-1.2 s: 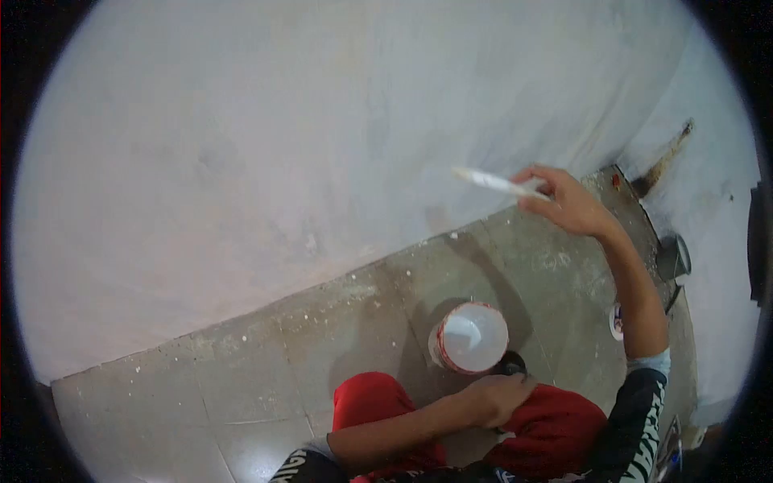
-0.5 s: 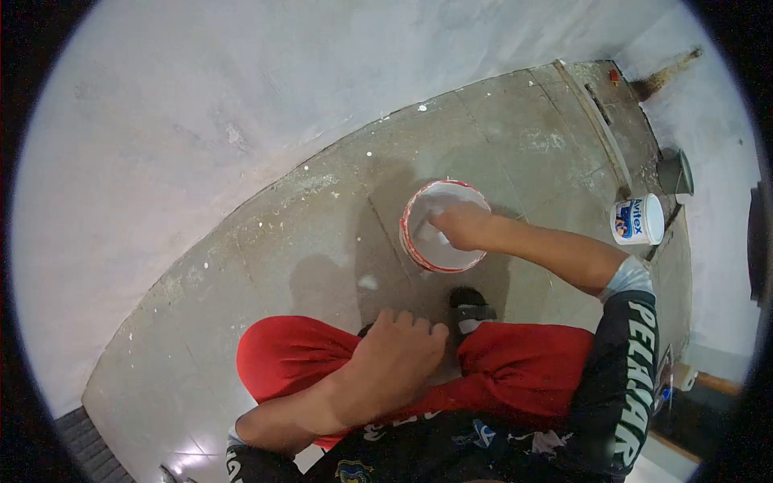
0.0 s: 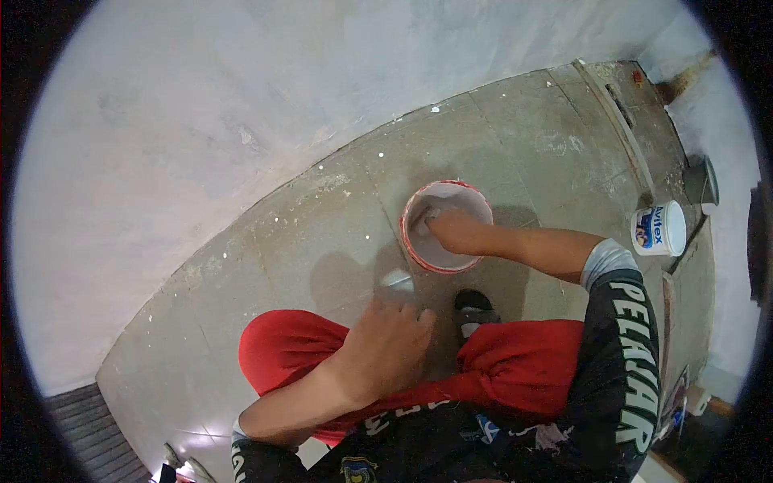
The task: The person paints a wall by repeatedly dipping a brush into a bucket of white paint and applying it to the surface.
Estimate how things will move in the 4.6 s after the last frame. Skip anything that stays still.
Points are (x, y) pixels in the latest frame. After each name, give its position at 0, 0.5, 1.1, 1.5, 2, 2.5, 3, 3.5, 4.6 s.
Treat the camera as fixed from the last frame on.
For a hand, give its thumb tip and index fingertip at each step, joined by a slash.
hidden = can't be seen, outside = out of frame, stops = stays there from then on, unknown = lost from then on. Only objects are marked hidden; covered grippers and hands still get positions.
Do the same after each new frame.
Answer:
white paint brush: (424, 223) (432, 228) (471, 219) (481, 212) (481, 122) hidden outside hidden outside
left hand: (410, 348)/(416, 322) (419, 340)/(424, 312) (417, 336)/(419, 313) (423, 336)/(425, 313) (422, 333)/(417, 317) (413, 313)/(411, 301) (393, 304)/(397, 290) (382, 300)/(383, 289) (376, 319)/(382, 305)
right hand: (444, 230)/(435, 224) (449, 227)/(452, 226) (500, 207)/(502, 215) (508, 196)/(507, 211) (514, 130)/(514, 149) unknown

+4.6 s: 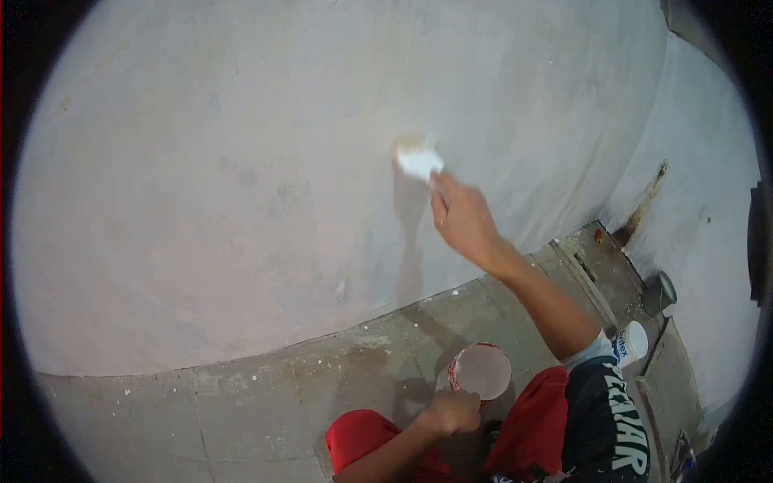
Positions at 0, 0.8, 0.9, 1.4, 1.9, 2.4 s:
white paint brush: (422, 164) (410, 105) (403, 160) (423, 42) (398, 207) (413, 1)
right hand: (436, 192)/(435, 184) (417, 138)/(421, 123) (414, 188)/(415, 174) (447, 57)/(451, 50) (413, 224)/(415, 211) (432, 2)/outside

